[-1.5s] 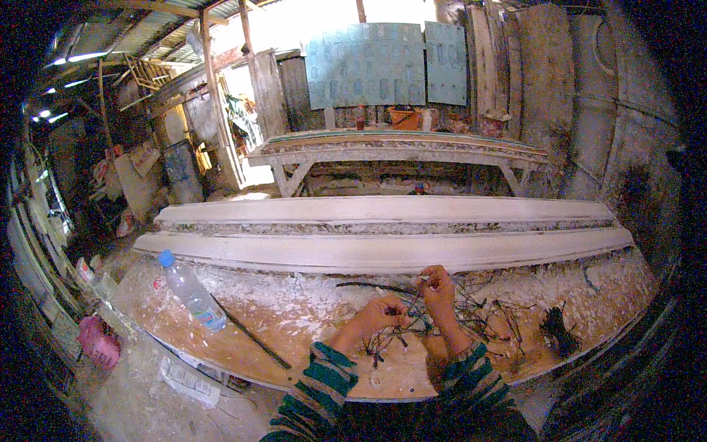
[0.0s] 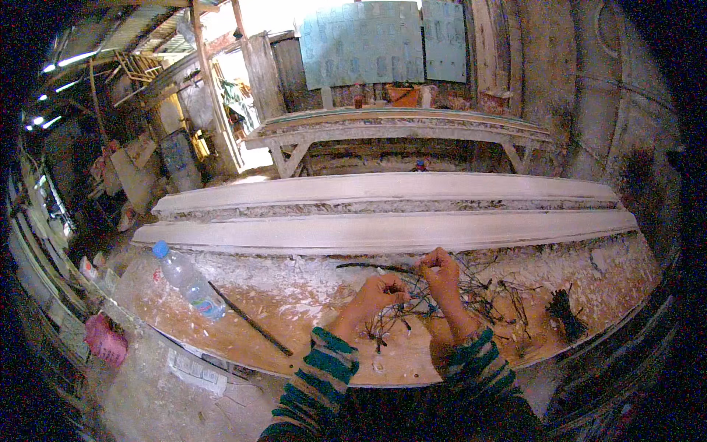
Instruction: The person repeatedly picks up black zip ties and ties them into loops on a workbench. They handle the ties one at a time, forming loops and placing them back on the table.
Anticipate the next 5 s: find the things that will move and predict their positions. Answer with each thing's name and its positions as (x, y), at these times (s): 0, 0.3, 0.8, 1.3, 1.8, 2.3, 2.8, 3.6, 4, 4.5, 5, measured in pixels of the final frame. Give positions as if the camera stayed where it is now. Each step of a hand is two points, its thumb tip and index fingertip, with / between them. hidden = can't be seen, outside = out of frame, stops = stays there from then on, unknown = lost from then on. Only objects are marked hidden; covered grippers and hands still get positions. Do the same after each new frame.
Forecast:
thin wire piece: (413, 281) (424, 276) (383, 270) (379, 286) (402, 274) (417, 274) (375, 274) (406, 270) (413, 278) (381, 275) (382, 271)
left hand: (407, 294)/(402, 292) (418, 298)/(412, 297) (368, 261)/(361, 265) (375, 266)/(372, 266) (397, 280)/(396, 278) (413, 295)/(412, 291) (366, 261)/(359, 264) (393, 280)/(392, 279) (406, 295)/(405, 293) (361, 264)/(361, 265) (361, 258)/(359, 258)
right hand: (418, 266)/(425, 268) (426, 261)/(429, 257) (397, 287)/(400, 282) (386, 308)/(385, 301) (407, 274)/(416, 273) (422, 264)/(422, 257) (388, 299)/(386, 293) (418, 266)/(420, 265) (419, 267)/(420, 266) (400, 289)/(402, 286) (406, 281)/(406, 281)

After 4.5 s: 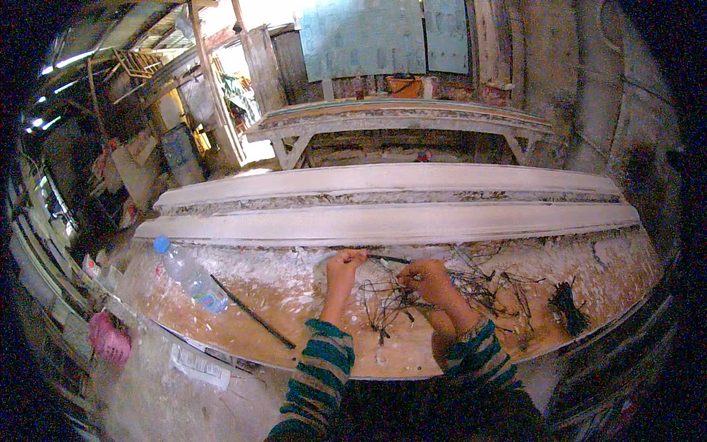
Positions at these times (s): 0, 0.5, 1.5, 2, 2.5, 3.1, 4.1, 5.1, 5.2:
black zip tie: (386, 257) (386, 257) (395, 259) (405, 256) (380, 255) (361, 242) (388, 249) (423, 259) (425, 258)
left hand: (364, 255)/(364, 256) (364, 249)/(362, 249) (373, 262)/(371, 257) (392, 268)/(391, 270) (381, 253)/(389, 257) (356, 244)/(367, 246) (384, 257)/(389, 266) (400, 278)/(403, 284) (400, 279)/(404, 285)
right hand: (402, 280)/(405, 277) (409, 272)/(409, 273) (430, 270)/(432, 263) (419, 267)/(424, 264) (405, 277)/(407, 272) (416, 261)/(416, 262) (441, 241)/(441, 246) (446, 238)/(446, 237) (447, 238)/(448, 237)

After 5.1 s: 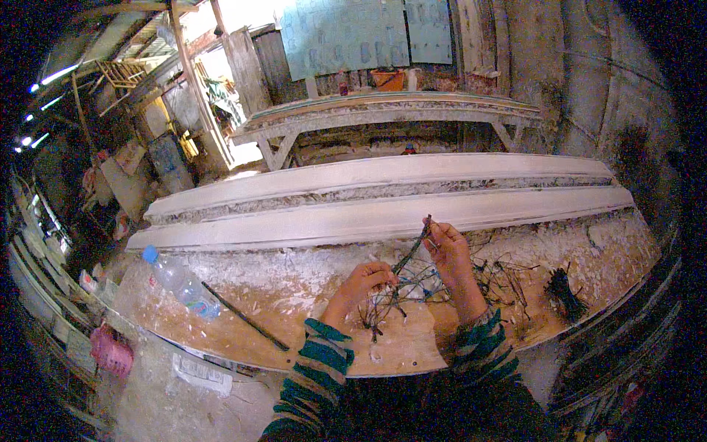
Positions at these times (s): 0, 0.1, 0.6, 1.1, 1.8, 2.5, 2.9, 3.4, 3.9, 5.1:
black zip tie: (410, 253) (411, 253) (411, 249) (405, 245) (402, 244) (403, 223) (382, 238) (366, 238) (363, 246) (367, 237)
left hand: (390, 274)/(394, 280) (390, 274)/(394, 280) (386, 267)/(392, 269) (374, 256)/(378, 258) (370, 253)/(375, 257) (380, 255)/(390, 261) (382, 257)/(389, 259) (382, 258)/(385, 260) (389, 261)/(389, 262) (389, 259)/(382, 260)
right hand: (434, 230)/(434, 229) (435, 230)/(436, 229) (439, 226)/(441, 226) (435, 228)/(438, 217) (437, 229)/(436, 226) (416, 245)/(418, 240) (394, 268)/(391, 259) (392, 264)/(393, 262) (400, 253)/(400, 253) (391, 264)/(388, 271)

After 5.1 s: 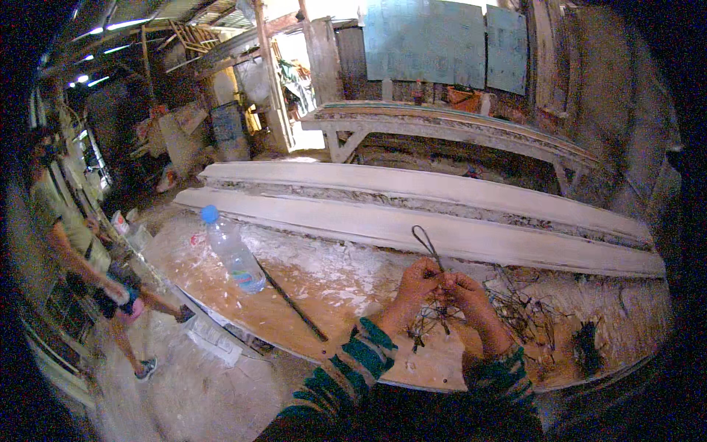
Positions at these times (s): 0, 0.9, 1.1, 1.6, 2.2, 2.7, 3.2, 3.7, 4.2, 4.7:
black zip tie: (431, 250) (453, 245) (453, 245) (457, 251) (464, 266) (456, 277) stops
left hand: (445, 275)/(438, 275) (453, 274)/(452, 274) (452, 274)/(451, 275) (453, 273)/(449, 272) (454, 277)/(447, 265) (455, 277)/(447, 262) (456, 277)/(448, 262) (455, 279)/(450, 266) (451, 273)/(447, 258) (450, 280)/(451, 265)
right hand: (447, 281)/(442, 287) (461, 275)/(459, 277) (460, 276)/(460, 275) (465, 283)/(463, 277) (463, 286)/(461, 277) (463, 280)/(463, 278) (462, 273)/(463, 277) (465, 276)/(465, 273) (463, 280)/(464, 274) (457, 282)/(460, 280)

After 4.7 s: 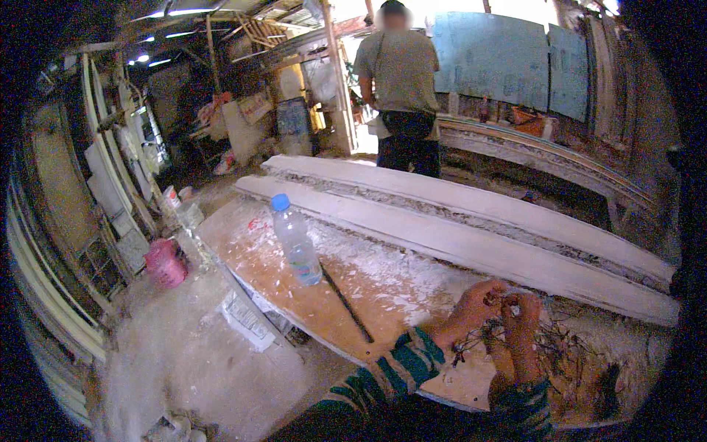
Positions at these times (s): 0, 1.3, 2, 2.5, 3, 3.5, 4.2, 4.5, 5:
left hand: (500, 301)/(502, 286) (497, 296)/(500, 292) (497, 298)/(499, 294) (495, 300)/(499, 295) (486, 285)/(486, 283) (503, 307)/(500, 297) (502, 303)/(498, 290) (501, 301)/(497, 286) (500, 302)/(497, 284)
right hand: (506, 304)/(509, 302) (503, 299)/(502, 300) (502, 301)/(504, 298) (499, 302)/(499, 299) (477, 291)/(478, 283) (458, 278)/(461, 272) (451, 268)/(458, 264) stops

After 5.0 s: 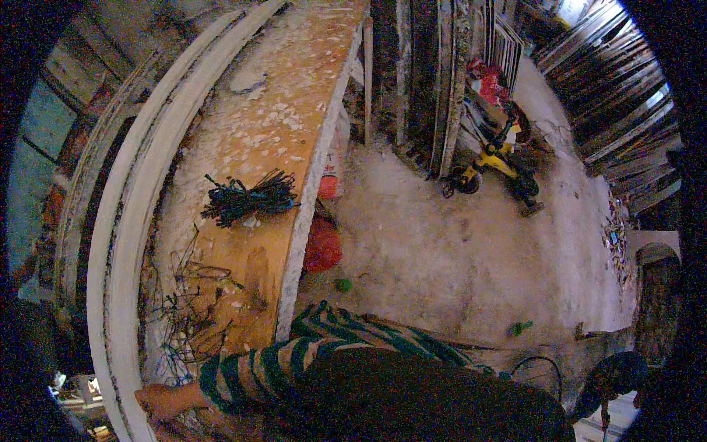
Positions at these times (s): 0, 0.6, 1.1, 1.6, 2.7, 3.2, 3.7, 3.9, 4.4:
black zip tie: hidden hidden hidden (150, 417) (143, 384) (143, 388) (143, 386) (142, 396) (149, 402)
left hand: (159, 428)/(148, 411) (164, 428)/(154, 413) (157, 429)/(151, 417) (152, 416)/(150, 408) (160, 407)/(147, 396) (156, 406)/(147, 399) (150, 408)/(149, 400) (150, 409)/(150, 403) (154, 411)/(156, 408)
right hand: (158, 422)/(148, 408) (165, 419)/(155, 413) (165, 418)/(155, 414) (165, 426)/(161, 421) (142, 392)/(143, 383) (147, 399)/(146, 391) (142, 397)/(140, 392) (138, 396)/(135, 393) (153, 409)/(144, 404)

